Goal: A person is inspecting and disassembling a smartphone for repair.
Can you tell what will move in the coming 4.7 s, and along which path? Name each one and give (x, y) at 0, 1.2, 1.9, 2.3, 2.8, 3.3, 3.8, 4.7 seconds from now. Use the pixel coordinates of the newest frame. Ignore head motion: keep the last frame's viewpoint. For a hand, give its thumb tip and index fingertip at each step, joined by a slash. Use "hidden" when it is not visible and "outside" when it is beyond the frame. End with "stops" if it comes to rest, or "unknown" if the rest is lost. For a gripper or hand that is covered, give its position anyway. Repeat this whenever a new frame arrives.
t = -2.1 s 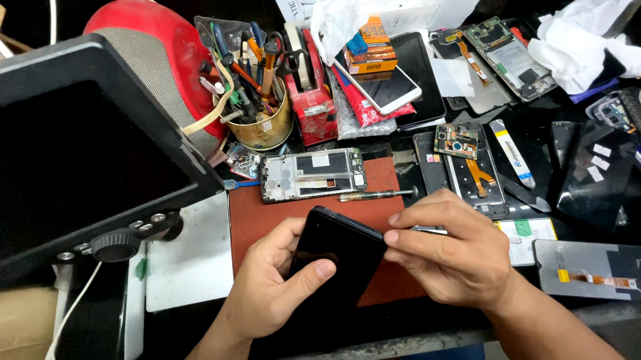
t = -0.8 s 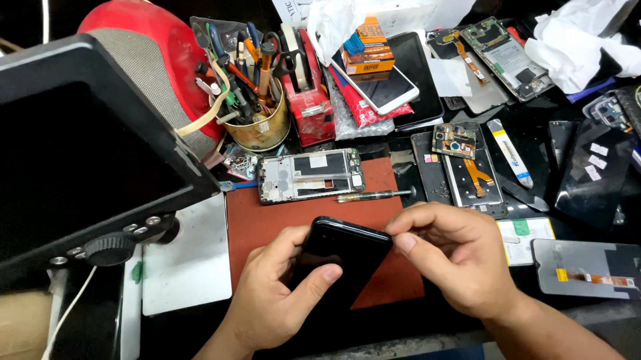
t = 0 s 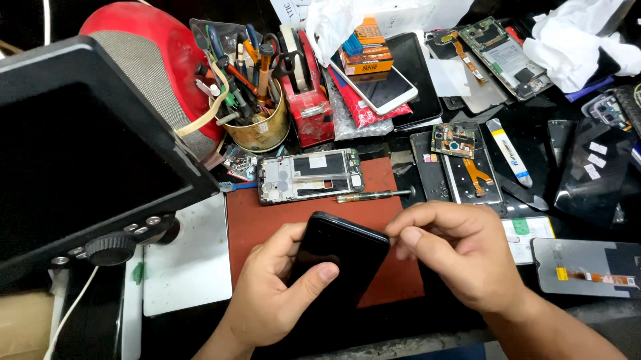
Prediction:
black smartphone: (334, 272) (331, 268) (339, 274) (337, 273) (309, 256) (282, 250) (276, 252) (272, 263)
left hand: (332, 266)/(330, 232) (328, 263)/(333, 229) (338, 267)/(337, 233) (337, 266)/(337, 234) (301, 233)/(296, 207) (276, 239)/(269, 219) (268, 233)/(258, 204) (271, 225)/(263, 213)
right hand: (405, 231)/(390, 235) (400, 233)/(382, 231) (435, 186)/(425, 212) (392, 236)/(391, 228) (408, 166)/(396, 192) (302, 95)/(317, 101) (308, 121)/(318, 125) (368, 228)/(298, 204)

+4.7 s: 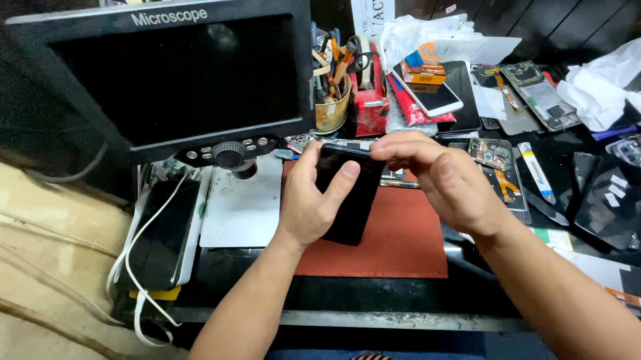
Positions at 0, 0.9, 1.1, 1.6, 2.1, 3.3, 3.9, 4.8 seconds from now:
black smartphone: (349, 195) (351, 202) (351, 203) (343, 195) (339, 191) (338, 196) (334, 201) (348, 189)
left hand: (360, 159)/(346, 157) (375, 179)/(344, 179) (377, 187)/(342, 181) (344, 163)/(336, 139) (334, 160)/(327, 137) (335, 152)/(328, 139) (349, 162)/(331, 148) (356, 203)/(334, 164)
right hand: (447, 156)/(377, 152) (375, 154)/(376, 167) (373, 186)/(379, 193) (370, 94)/(377, 99) (379, 116)/(381, 118) (386, 216)/(359, 160) (375, 173)/(374, 153) (365, 98)/(369, 100)

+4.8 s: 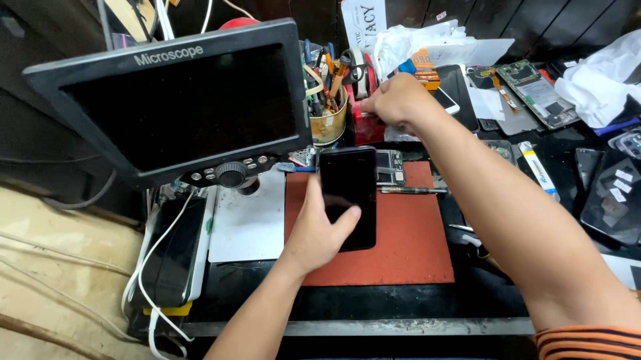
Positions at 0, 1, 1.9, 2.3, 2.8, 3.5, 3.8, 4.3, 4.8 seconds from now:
black smartphone: (349, 198) (334, 182) (334, 188) (334, 188) (334, 184) (333, 185) (332, 184) (375, 187) (370, 213)
left hand: (357, 212)/(334, 174) (354, 199)/(319, 166) (360, 210)/(319, 175) (357, 211)/(326, 178) (314, 192)/(311, 156) (313, 188)/(314, 165) (313, 190)/(314, 166) (265, 193)/(359, 185) (355, 206)/(351, 181)
right hand: (361, 108)/(365, 109) (436, 229)/(370, 192) (378, 199)/(373, 200) (366, 214)/(365, 213) (364, 101)/(376, 111) (370, 122)/(376, 124) (362, 130)/(369, 129) (404, 151)/(421, 94) (383, 205)/(365, 178)

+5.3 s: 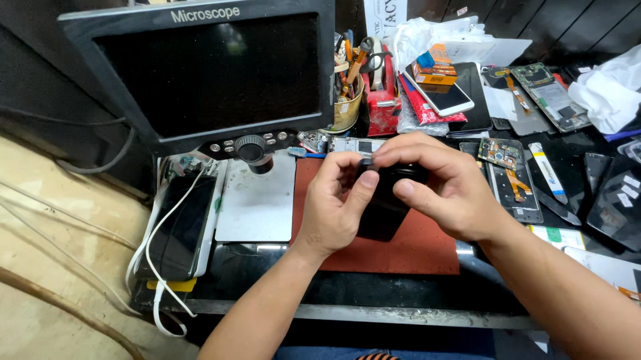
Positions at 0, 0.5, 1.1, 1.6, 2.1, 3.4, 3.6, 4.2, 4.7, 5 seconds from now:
black smartphone: (386, 200) (391, 203) (381, 191) (379, 188) (377, 192) (385, 197) (390, 197) (386, 199) (362, 178) (360, 177)
left hand: (372, 176)/(368, 166) (373, 181)/(368, 178) (324, 152)/(370, 142) (317, 150)/(368, 144) (344, 157)/(366, 143) (407, 168)/(375, 159) (412, 170)/(378, 165) (398, 201)/(375, 174) (362, 163)/(344, 144) (351, 162)/(343, 144)
right hand: (398, 185)/(380, 165) (368, 153)/(381, 165) (386, 93)/(394, 107) (375, 88)/(378, 96) (388, 114)/(395, 112) (456, 163)/(430, 105) (413, 154)/(407, 145) (395, 156)/(412, 166) (374, 94)/(385, 105) (378, 101)/(383, 110)

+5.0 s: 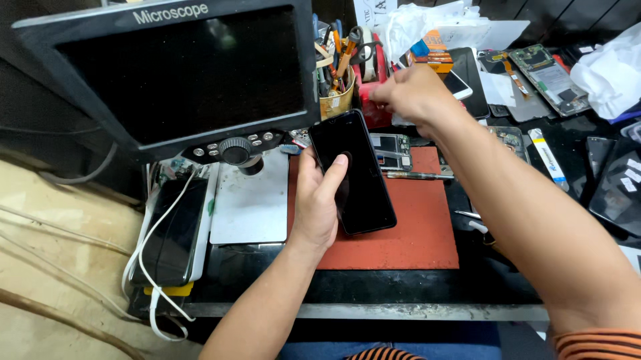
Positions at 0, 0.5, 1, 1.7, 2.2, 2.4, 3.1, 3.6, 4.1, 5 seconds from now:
black smartphone: (354, 173) (354, 183) (353, 189) (358, 205) (348, 174) (359, 172) (336, 162) (336, 159) (334, 161) (361, 165)
left hand: (343, 158)/(334, 139) (332, 152)/(335, 131) (348, 153)/(340, 146) (362, 164)/(356, 155) (348, 166)/(326, 140) (360, 182)/(346, 158) (341, 176)/(319, 149) (365, 184)/(325, 153) (368, 184)/(323, 155) (382, 205)/(353, 156)
right hand: (370, 92)/(376, 101) (402, 129)/(378, 115) (412, 193)/(361, 146) (382, 159)/(379, 168) (373, 84)/(382, 92) (362, 85)/(381, 96) (384, 111)/(390, 111) (441, 216)/(381, 175) (403, 225)/(399, 167) (387, 197)/(384, 198)

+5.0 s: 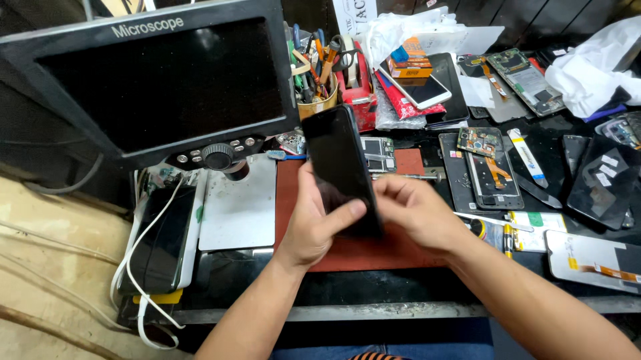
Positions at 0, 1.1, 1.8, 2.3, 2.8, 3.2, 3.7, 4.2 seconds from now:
black smartphone: (342, 170) (341, 188) (387, 204) (406, 197) (382, 192) (378, 195) (357, 179) (404, 173)
phone display panel with orange flex cable: hidden outside outside outside outside (444, 178) (373, 177) (427, 169)
left hand: (362, 208)/(334, 161) (320, 173)/(334, 163) (371, 186)/(381, 171) (385, 183)/(394, 165) (361, 178)/(371, 163) (354, 179)/(367, 172) (345, 175)/(363, 162) (365, 200)/(390, 173)
right hand: (369, 200)/(367, 201) (551, 229)/(549, 197) outside outside outside (466, 176)/(432, 152) (391, 164)/(386, 145) (408, 215)/(410, 154)

